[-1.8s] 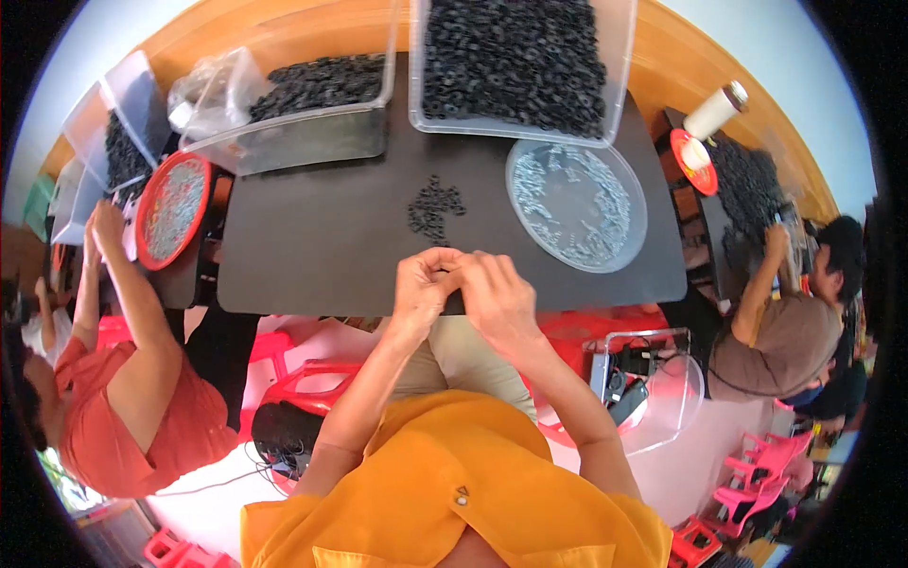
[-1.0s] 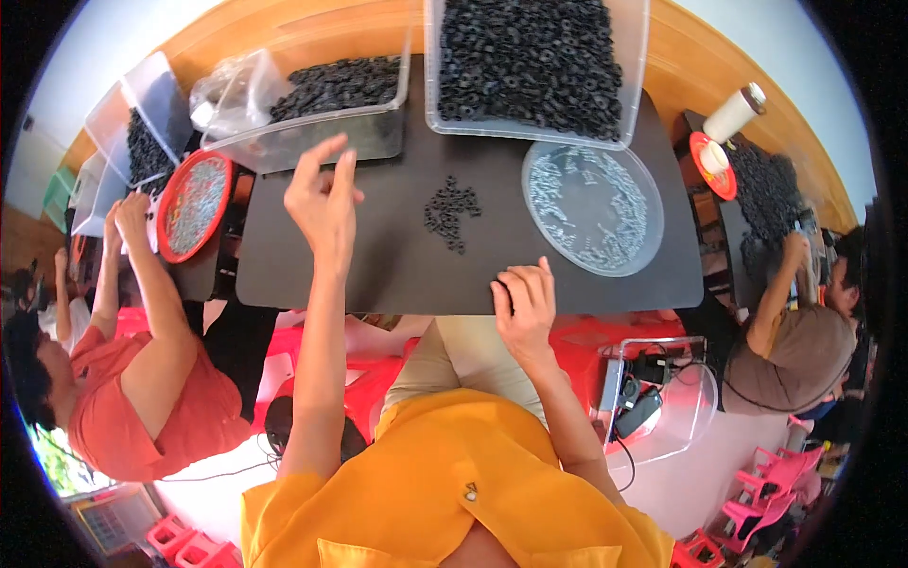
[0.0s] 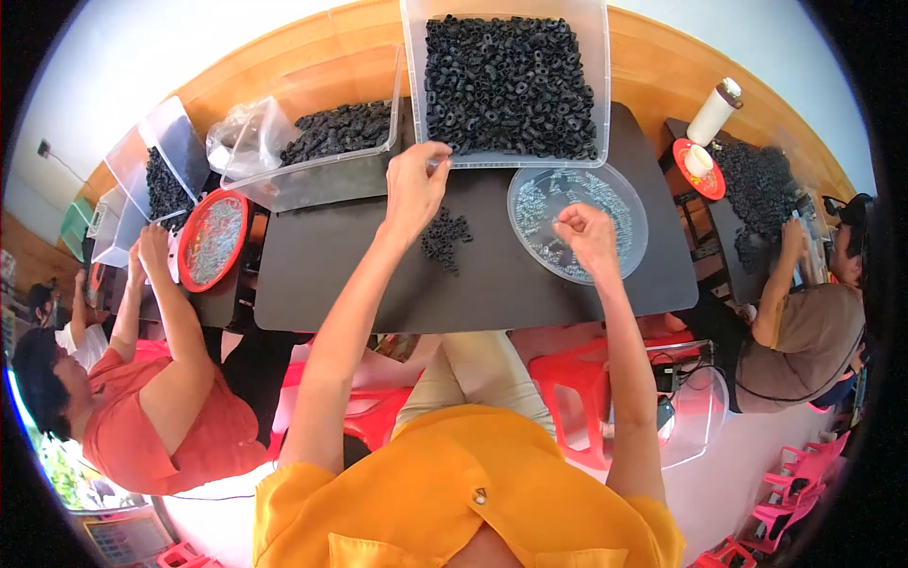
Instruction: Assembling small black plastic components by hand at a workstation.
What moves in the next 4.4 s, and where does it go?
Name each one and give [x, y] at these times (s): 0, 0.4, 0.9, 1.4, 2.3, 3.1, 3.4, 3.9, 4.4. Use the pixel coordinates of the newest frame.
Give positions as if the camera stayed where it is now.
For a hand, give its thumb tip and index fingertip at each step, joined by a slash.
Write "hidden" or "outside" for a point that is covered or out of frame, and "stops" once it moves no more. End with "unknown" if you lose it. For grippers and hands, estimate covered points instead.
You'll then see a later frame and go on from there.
black plastic ring component: hidden hidden [486, 140] [503, 240] [496, 282] stops
tiny metal spring: hidden hidden hidden hidden hidden hidden [549, 252] [502, 286] hidden
left hand: [447, 160]/[447, 150] [458, 144]/[468, 139] [486, 146]/[488, 138] [497, 239]/[502, 231] [493, 283]/[500, 274] [491, 286]/[497, 277] [489, 285]/[491, 272] [493, 292]/[497, 279] [493, 293]/[494, 279]
right hand: [556, 226]/[561, 223] [568, 214]/[566, 208] [574, 214]/[575, 207] [578, 220]/[574, 210] [594, 234]/[589, 226] [591, 214]/[592, 211] [555, 251]/[554, 244] [508, 286]/[513, 278] [498, 292]/[497, 279]

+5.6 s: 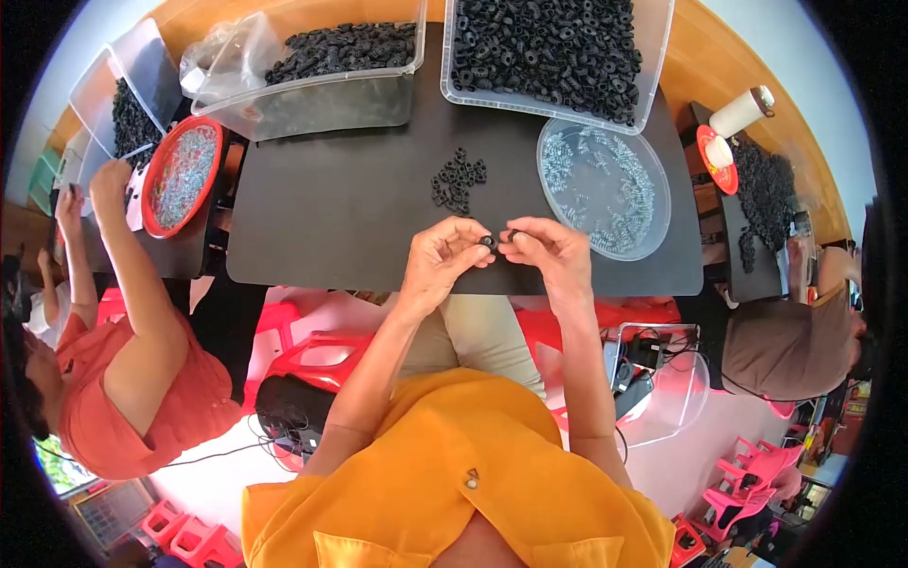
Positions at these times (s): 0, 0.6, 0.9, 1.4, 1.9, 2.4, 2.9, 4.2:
black plastic ring component: [488, 243] [492, 251] [495, 253] [493, 260] [484, 246] [489, 248] [490, 261] [489, 257]
small black plastic insert: [509, 236] [501, 251] [502, 253] [500, 260] [509, 240] [498, 249] [497, 262] hidden
left hand: [484, 246]/[485, 234] [488, 256]/[489, 243] [490, 258]/[492, 247] [492, 263]/[491, 257] [481, 227]/[485, 225] [481, 233]/[488, 232] [483, 260]/[491, 248] [486, 259]/[489, 249]
right hand: [517, 233]/[511, 219] [509, 253]/[505, 238] [510, 253]/[510, 245] [511, 257]/[512, 256] [514, 241]/[513, 235] [503, 249]/[504, 242] [505, 258]/[502, 253] [499, 265]/[498, 257]

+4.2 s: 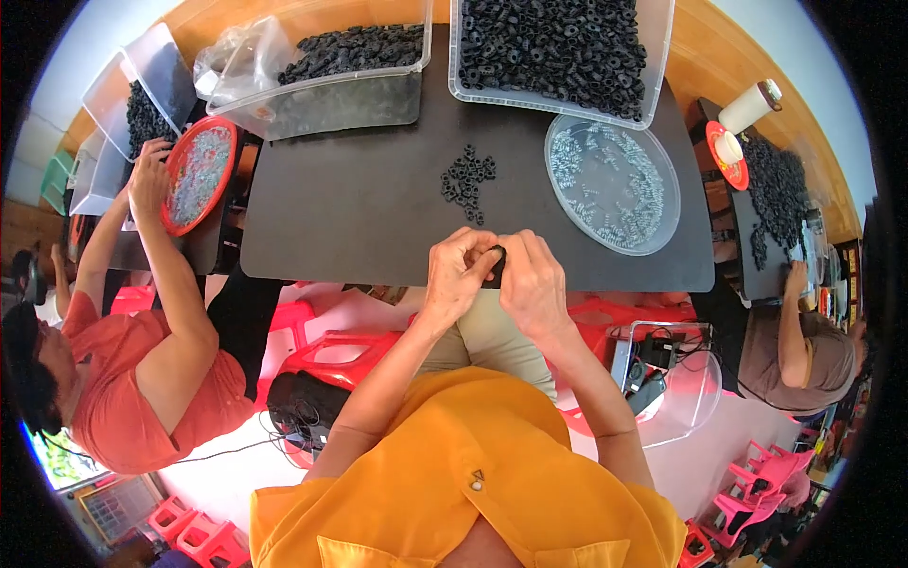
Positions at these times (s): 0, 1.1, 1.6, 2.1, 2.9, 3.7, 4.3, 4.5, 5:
black plastic ring component: [498, 251] [493, 229] [493, 232] [493, 234] [471, 212] hidden hidden hidden hidden
black plastic ring component: hidden hidden hidden hidden hidden hidden [512, 78] [504, 74] [506, 222]
left hand: [495, 254]/[498, 244] [487, 232]/[490, 223] [486, 231]/[487, 222] [488, 238]/[491, 240] [464, 216]/[467, 216] [480, 135]/[480, 127] [508, 81]/[507, 71] [507, 86]/[503, 75] [499, 220]/[500, 215]
right hand: [508, 259]/[506, 250] [491, 240]/[492, 210] [494, 241]/[505, 221] [490, 244]/[508, 233] [493, 261]/[513, 215] [523, 239]/[529, 240] [524, 239]/[528, 240] [554, 228]/[558, 230] [611, 168]/[616, 165]

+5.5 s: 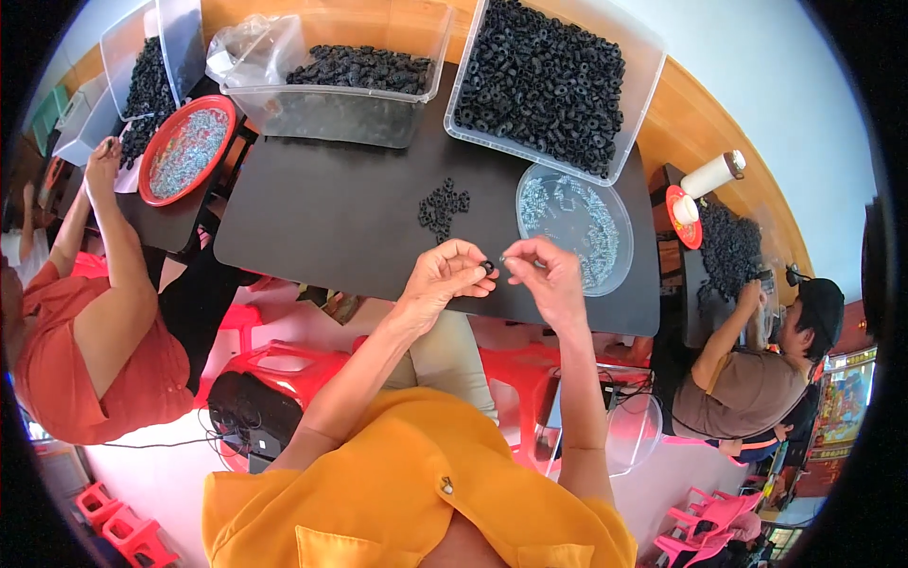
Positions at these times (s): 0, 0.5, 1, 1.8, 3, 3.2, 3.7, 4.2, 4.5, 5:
black plastic ring component: [487, 267] [489, 281] [450, 263] [445, 265] [452, 275] [453, 277] [454, 279] [448, 279] [451, 272] [451, 270]
small black plastic insert: hidden hidden hidden [465, 231] [459, 277] [459, 279] [459, 281] hidden hidden hidden
tiny metal spring: [502, 260] [494, 281] [451, 263] [447, 265] hidden hidden hidden hidden hidden hidden
left hand: [481, 267]/[482, 259] [485, 281]/[485, 273] [444, 266]/[447, 259] [441, 266]/[442, 259] [446, 275]/[451, 267] [446, 278]/[452, 270] [449, 282]/[453, 275] [444, 282]/[449, 273] [447, 274]/[450, 263] [447, 267]/[448, 264]
right hand: [510, 260]/[509, 253] [500, 282]/[502, 271] [484, 242]/[483, 237] [470, 233]/[472, 224] [466, 273]/[462, 264] [467, 276]/[462, 268] [466, 280]/[466, 274] [467, 278]/[462, 274] [466, 274]/[458, 264] [455, 279]/[459, 257]

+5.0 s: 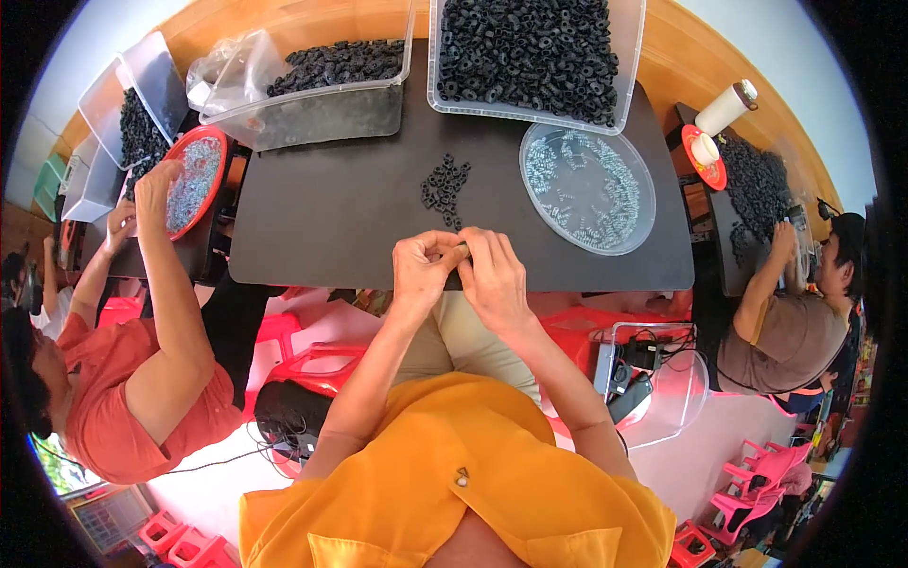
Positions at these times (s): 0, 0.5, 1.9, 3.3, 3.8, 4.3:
black plastic ring component: hidden hidden hidden [489, 225] [495, 243] [495, 255]
tiny metal spring: hidden hidden hidden hidden [518, 234] [502, 254]
left hand: [461, 246]/[462, 243] [452, 246]/[457, 239] [517, 100]/[522, 92] [479, 214]/[493, 208] [489, 236]/[498, 227] [492, 263]/[490, 246]
right hand: [469, 257]/[467, 234] [462, 258]/[453, 232] [486, 251]/[489, 243] [597, 171]/[595, 169] [528, 235]/[522, 226] [510, 256]/[509, 248]

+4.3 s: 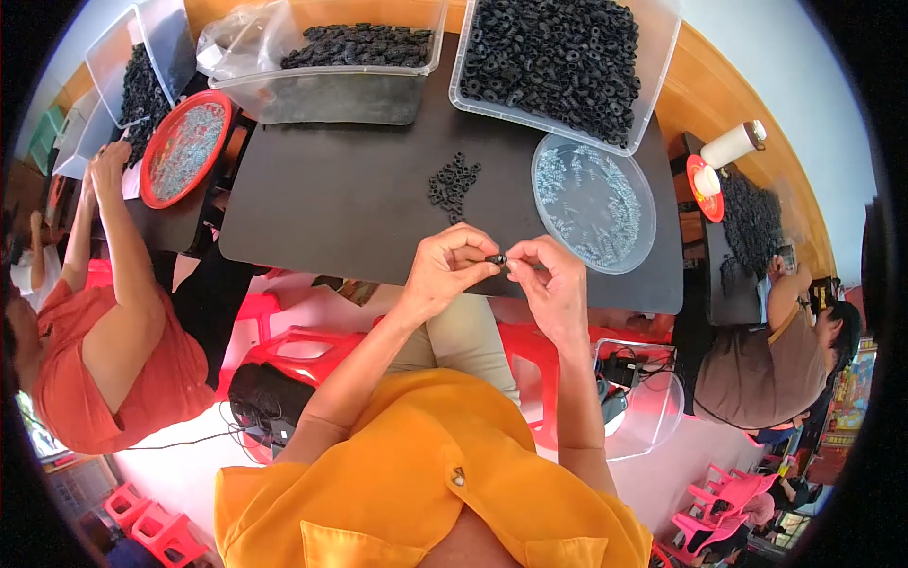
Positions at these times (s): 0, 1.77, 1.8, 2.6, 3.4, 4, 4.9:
black plastic ring component: [498, 260] [458, 247] [461, 249] [472, 264] [474, 260] [474, 246] [467, 246]
small black plastic insert: hidden [486, 242] [485, 244] [481, 262] [480, 259] hidden hidden
tiny metal spring: [505, 260] [462, 247] [463, 249] hidden hidden hidden hidden
left hand: [493, 268]/[493, 250] [454, 251]/[455, 238] [457, 253]/[458, 240] [469, 265]/[473, 256] [470, 264]/[470, 256] [470, 248]/[469, 242] [464, 250]/[464, 240]
right hand: [514, 263]/[513, 255] [487, 245]/[487, 232] [488, 246]/[487, 234] [487, 264]/[487, 253] [489, 258]/[491, 254] [476, 258]/[480, 232] [482, 260]/[486, 236]

